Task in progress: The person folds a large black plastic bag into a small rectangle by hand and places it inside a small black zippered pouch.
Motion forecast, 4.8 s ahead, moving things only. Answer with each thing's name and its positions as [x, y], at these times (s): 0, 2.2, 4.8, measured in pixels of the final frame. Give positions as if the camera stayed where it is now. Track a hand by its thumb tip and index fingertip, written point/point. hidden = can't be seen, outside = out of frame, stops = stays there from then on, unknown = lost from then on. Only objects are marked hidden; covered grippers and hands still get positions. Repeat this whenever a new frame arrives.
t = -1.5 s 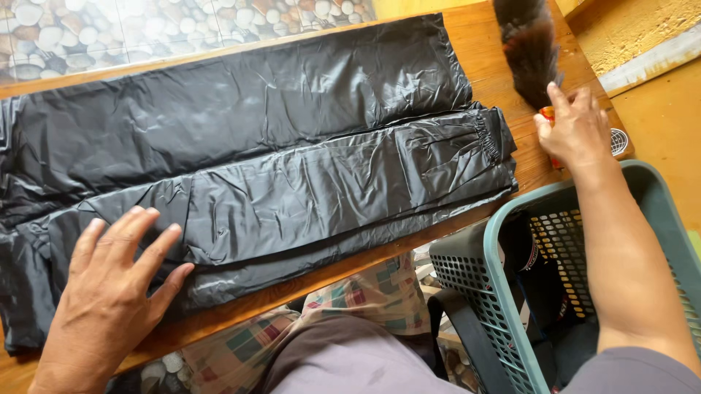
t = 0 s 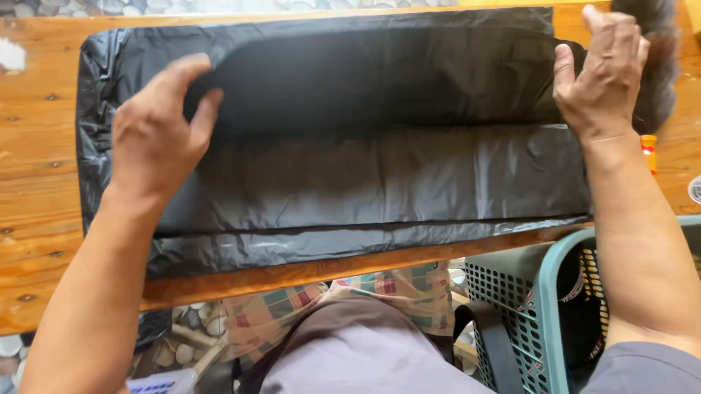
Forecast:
feather duster with orange handle: [656, 77] hidden [112, 300]
left hand: [214, 92]/[205, 66] [123, 90]/[122, 84] [178, 61]/[183, 43]
right hand: [561, 49]/[588, 13] [526, 69]/[517, 49] [306, 309]/[291, 252]

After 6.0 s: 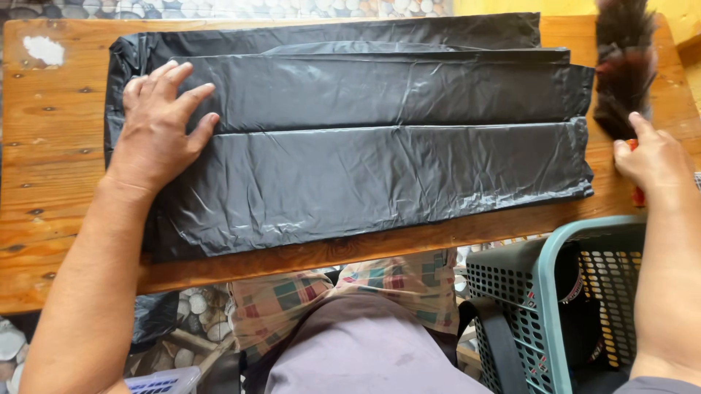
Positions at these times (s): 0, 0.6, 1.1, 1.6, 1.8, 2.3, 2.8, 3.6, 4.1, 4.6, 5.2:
large black plastic bag: [350, 137] [350, 137] [343, 129] [339, 124] [344, 120] [353, 86] [356, 104] [354, 110] stops
feather duster with orange handle: [624, 82] [549, 111] [549, 111] [549, 111] [549, 111] [549, 111] [549, 111] [549, 111] [662, 56] [681, 60] [295, 180]
left hand: [214, 117]/[209, 91] [268, 162]/[267, 125] [194, 260]/[213, 218] [195, 230]/[201, 233] [189, 210]/[173, 225] [240, 30]/[184, 31] [252, 51]/[211, 60] [220, 107]/[186, 67] [179, 104]/[168, 79] [174, 112]/[156, 83] [147, 88]/[134, 58]
right hand: [620, 142]/[635, 114] [483, 219]/[456, 177] [490, 191]/[459, 170] [534, 178]/[485, 154] [546, 161]/[515, 148] [497, 52]/[511, 18] [438, 51]/[456, 38] [511, 84]/[520, 56] [614, 111]/[648, 96] [593, 150]/[604, 156] [329, 254]/[331, 211]

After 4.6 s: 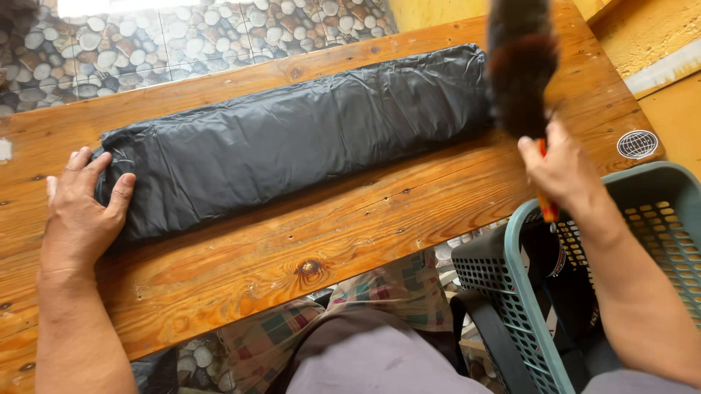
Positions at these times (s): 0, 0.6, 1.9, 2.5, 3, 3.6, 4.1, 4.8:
large black plastic bag: [301, 142] [301, 142] [301, 142] [301, 142] [301, 142] [297, 158] [305, 158] [305, 158]
feather duster with orange handle: [522, 71] [234, 229] [211, 267] [383, 146] [527, 60] [521, 64] stops
left hand: [130, 181]/[110, 156] [98, 165]/[83, 139] [134, 219]/[67, 188] [134, 230]/[82, 199] [190, 161]/[150, 127] [199, 153]/[174, 131] [307, 158]/[294, 125] [165, 184]/[134, 154]
right hand: [524, 138]/[537, 141] [297, 286]/[295, 243] [291, 325]/[270, 280] [431, 202]/[423, 181] [540, 109]/[549, 91] [466, 92]/[497, 87] [314, 150]/[301, 118] [445, 105]/[456, 79]

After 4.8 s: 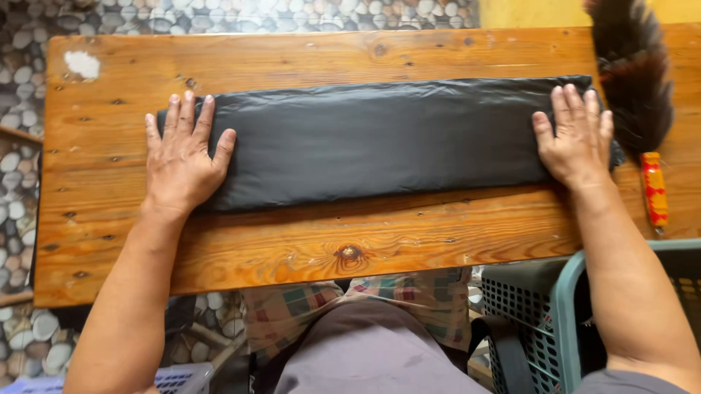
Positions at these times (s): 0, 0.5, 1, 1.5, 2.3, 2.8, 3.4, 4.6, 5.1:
large black plastic bag: [386, 142] [386, 142] [386, 142] [386, 142] [386, 142] [413, 145] [403, 155] [426, 146] [422, 130]
feather duster with orange handle: [637, 93] [637, 93] [622, 104] [267, 186] [603, 122] [647, 158] stops
left hand: [234, 135]/[210, 98] [222, 133]/[210, 99] [212, 131]/[204, 99] [194, 127]/[182, 91] [225, 136]/[190, 96] [250, 126]/[225, 83] [261, 144]/[217, 132] [261, 175]/[239, 148] [262, 169]/[262, 149]
right hand: [537, 118]/[556, 91] [632, 120]/[623, 137] [612, 143]/[625, 154] [342, 260]/[337, 213] [608, 173]/[620, 147] [646, 114]/[682, 84] [567, 111]/[580, 105] unknown

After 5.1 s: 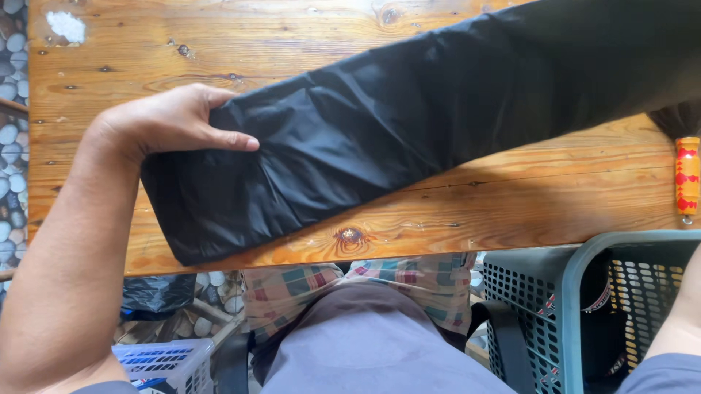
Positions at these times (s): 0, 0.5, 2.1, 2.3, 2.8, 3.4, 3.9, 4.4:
large black plastic bag: [427, 107] [400, 105] [371, 116] stops
feather duster with orange handle: [683, 131] [683, 131] hidden [438, 119] [202, 199] outside outside outside
left hand: [256, 147]/[256, 126] [227, 124]/[236, 126] [162, 146]/[130, 109] [160, 148]/[129, 110] [166, 152]/[134, 116] [189, 172]/[157, 115] [221, 182]/[222, 152] [211, 164]/[213, 147]

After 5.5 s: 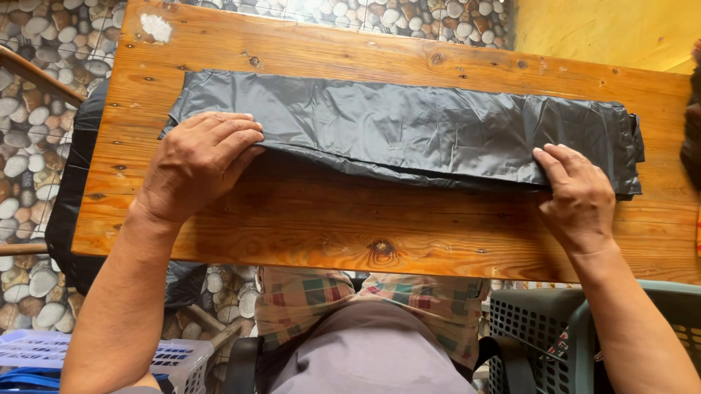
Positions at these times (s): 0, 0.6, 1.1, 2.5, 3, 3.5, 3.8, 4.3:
large black plastic bag: [405, 134] [408, 137] [415, 152] [450, 160] [429, 143] stops
feather duster with orange handle: [692, 142] [692, 142] [692, 142] [692, 142] outside [691, 167] [490, 136] [559, 153]
left hand: [261, 143]/[259, 137] [277, 168]/[275, 164] [195, 193]/[209, 147] [343, 144]/[330, 96] [283, 112]/[268, 78] [234, 96]/[224, 76] [241, 108]/[226, 82] [247, 114]/[230, 86]
right hand: [559, 182]/[538, 151] [442, 209]/[458, 161] [357, 186]/[331, 155] outside/[674, 157] [688, 149]/outside [696, 177]/[676, 208] [482, 231]/[500, 205] [556, 239]/[567, 200]

